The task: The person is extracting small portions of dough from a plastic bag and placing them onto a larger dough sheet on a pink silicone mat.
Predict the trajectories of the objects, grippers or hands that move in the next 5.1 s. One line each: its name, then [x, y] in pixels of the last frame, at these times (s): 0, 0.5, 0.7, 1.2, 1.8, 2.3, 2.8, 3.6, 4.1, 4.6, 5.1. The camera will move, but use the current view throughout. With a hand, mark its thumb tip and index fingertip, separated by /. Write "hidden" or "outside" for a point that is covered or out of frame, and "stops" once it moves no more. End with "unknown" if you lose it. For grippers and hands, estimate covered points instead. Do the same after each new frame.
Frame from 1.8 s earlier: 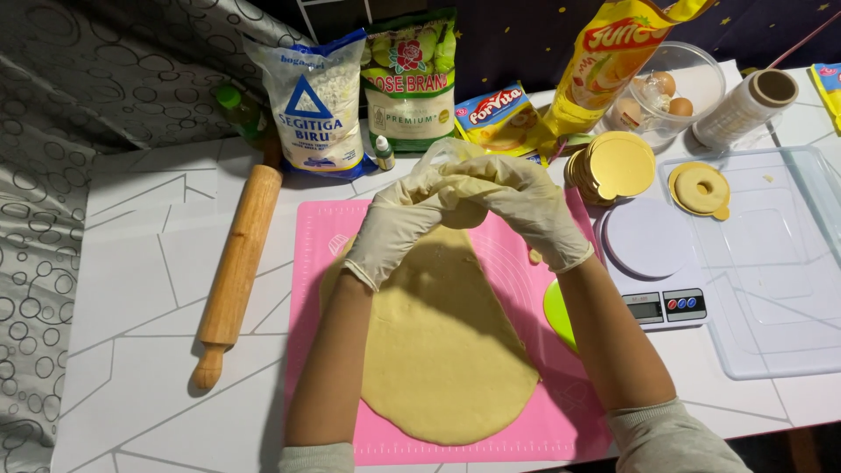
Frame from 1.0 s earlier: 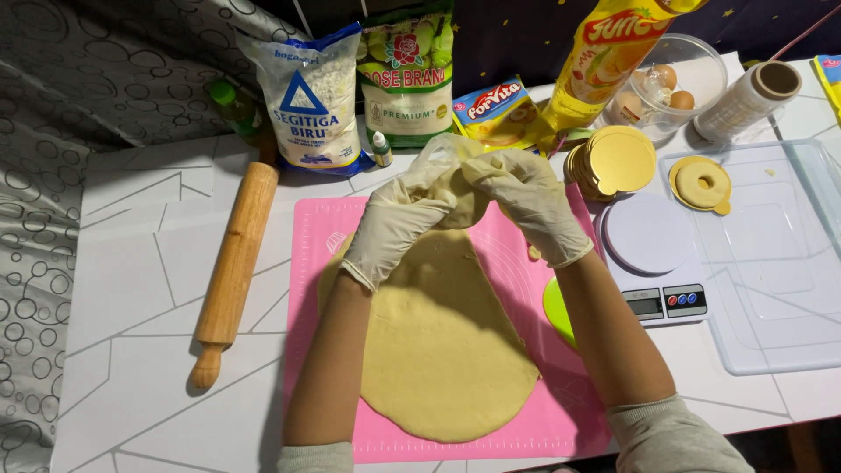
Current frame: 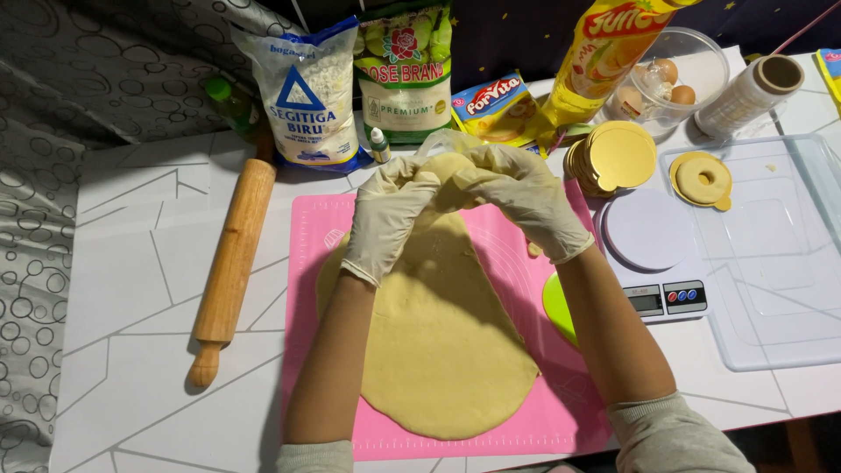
left hand: [436, 173]/[432, 160] [452, 183]/[438, 167] [435, 187]/[430, 170] [458, 186]/[448, 164] [445, 168]/[431, 154] [416, 167]/[423, 160] [436, 175]/[431, 159] [434, 170]/[426, 168] [455, 196]/[447, 158] [459, 183]/[444, 162] [458, 174]/[443, 161]
right hand: [443, 185]/[443, 162] [452, 173]/[452, 151] [452, 171]/[454, 138] [463, 179]/[462, 164] [457, 173]/[455, 160] [456, 177]/[453, 166] [454, 173]/[457, 175] [464, 172]/[463, 168] [460, 169]/[462, 162] [444, 171]/[449, 153] [453, 171]/[455, 155]

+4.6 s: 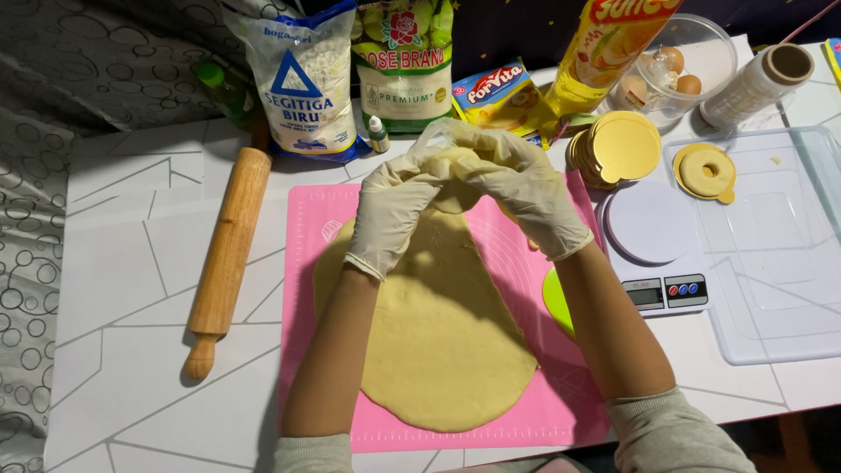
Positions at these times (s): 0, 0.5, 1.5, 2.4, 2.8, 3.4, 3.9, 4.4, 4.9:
small round piece of dough: [453, 177] [445, 175] [451, 170] [440, 160] [443, 164] [452, 174] [437, 162] [447, 174] [452, 173]
left hand: [460, 173]/[445, 151] [459, 164]/[444, 151] [440, 172]/[433, 151] [448, 169]/[434, 145] [455, 164]/[437, 149] [444, 173]/[437, 153] [427, 152]/[415, 140] [444, 159]/[432, 142] [432, 162]/[437, 143]
right hand: [445, 161]/[450, 142] [454, 161]/[456, 145] [465, 155]/[467, 141] [441, 163]/[447, 130] [447, 171]/[446, 148] [457, 156]/[459, 139] [450, 171]/[447, 155] [455, 164]/[454, 157] [467, 155]/[467, 162]

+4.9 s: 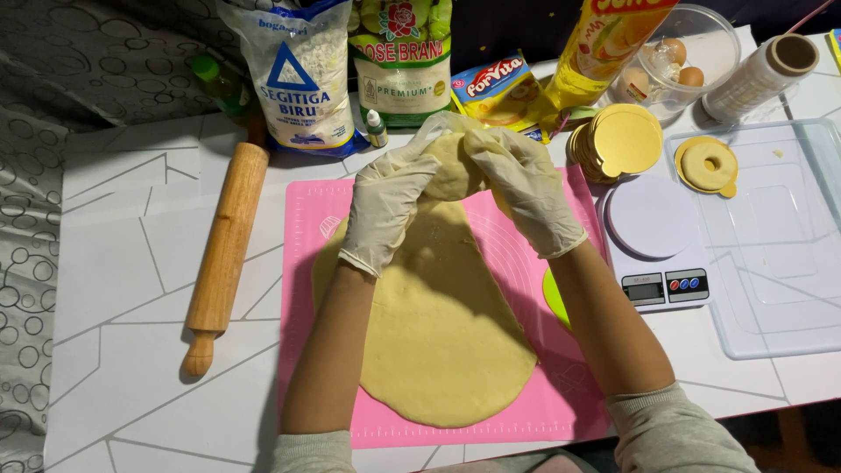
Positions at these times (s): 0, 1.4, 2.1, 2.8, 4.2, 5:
left hand: [432, 156]/[437, 137] [459, 165]/[446, 140] [460, 160]/[447, 147] [442, 160]/[433, 151] [444, 163]/[432, 144] [449, 171]/[438, 154]
right hand: [467, 149]/[468, 156] [464, 141]/[467, 135] [462, 169]/[460, 160] [451, 154]/[459, 134] [455, 148]/[459, 141] [453, 149]/[460, 132]

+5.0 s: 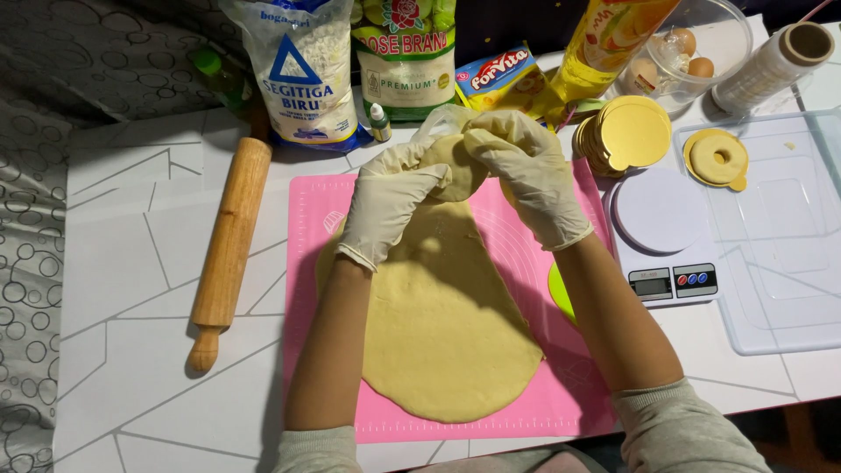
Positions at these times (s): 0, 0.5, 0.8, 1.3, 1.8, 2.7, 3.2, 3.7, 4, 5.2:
small round piece of dough: [453, 167] [459, 167] [466, 167] [459, 166] [442, 157] [457, 169] [447, 158] [453, 167] [440, 149] [452, 158]
left hand: [454, 165]/[442, 149] [457, 160]/[447, 146] [463, 168]/[465, 135] [452, 167]/[451, 145] [456, 165]/[443, 144] [459, 173]/[464, 158] [442, 155]/[432, 138] [450, 162]/[450, 145] [452, 158]/[435, 135] [445, 160]/[432, 135]
right hand: [457, 142]/[464, 126] [465, 138]/[470, 127] [473, 128]/[478, 119] [463, 137]/[466, 122] [450, 162]/[457, 128] [465, 150]/[466, 135] [454, 147]/[456, 124] [451, 139]/[456, 116] [443, 163]/[449, 127] [456, 142]/[463, 119]

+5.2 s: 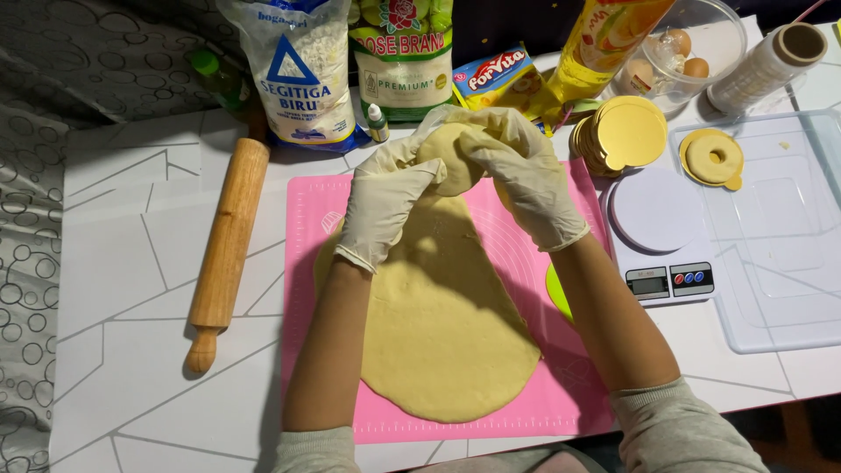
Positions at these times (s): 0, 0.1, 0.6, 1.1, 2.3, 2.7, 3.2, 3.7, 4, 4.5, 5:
small round piece of dough: [449, 159] [447, 154] [450, 161] [460, 172] [450, 151] [440, 155] [446, 159] [462, 175] [452, 169] [446, 164] [436, 150]
left hand: [443, 161]/[430, 136] [439, 155]/[428, 132] [441, 153]/[429, 140] [470, 164]/[462, 142] [454, 155]/[444, 135] [446, 150]/[441, 140] [450, 156]/[435, 136] [465, 162]/[454, 139] [441, 170]/[451, 161] [449, 155]/[444, 141] [446, 153]/[426, 135]
right hand: [453, 142]/[460, 120] [458, 148]/[463, 117] [440, 159]/[448, 114] [458, 149]/[461, 141] [452, 141]/[463, 104] [439, 160]/[446, 121] [454, 154]/[458, 141] [463, 136]/[466, 128] [446, 154]/[451, 138] [459, 146]/[461, 133] [445, 156]/[451, 124]

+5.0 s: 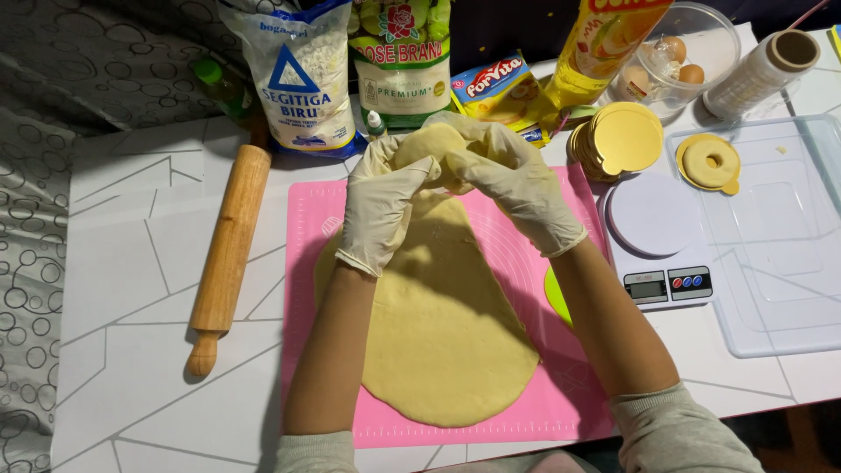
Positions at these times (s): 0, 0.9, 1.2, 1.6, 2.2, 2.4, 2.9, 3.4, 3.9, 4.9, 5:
small round piece of dough: [434, 155] [443, 147] [444, 158] [455, 167] [437, 161] [434, 158] [447, 161] [450, 167] [447, 175] [451, 157] [445, 160]
left hand: [444, 158]/[424, 140] [441, 148]/[425, 131] [429, 151]/[419, 139] [441, 162]/[445, 141] [449, 157]/[432, 140] [436, 146]/[421, 135] [436, 151]/[430, 139] [432, 160]/[430, 148] [456, 169]/[447, 159] [446, 159]/[434, 141] [436, 154]/[426, 139]
right hand: [442, 161]/[448, 129] [459, 141]/[458, 138] [465, 138]/[467, 147] [468, 134]/[475, 146] [436, 157]/[445, 128] [448, 154]/[452, 135] [450, 152]/[453, 143] [439, 156]/[443, 137] [449, 153]/[453, 134] [453, 139]/[462, 112] [444, 153]/[453, 120]

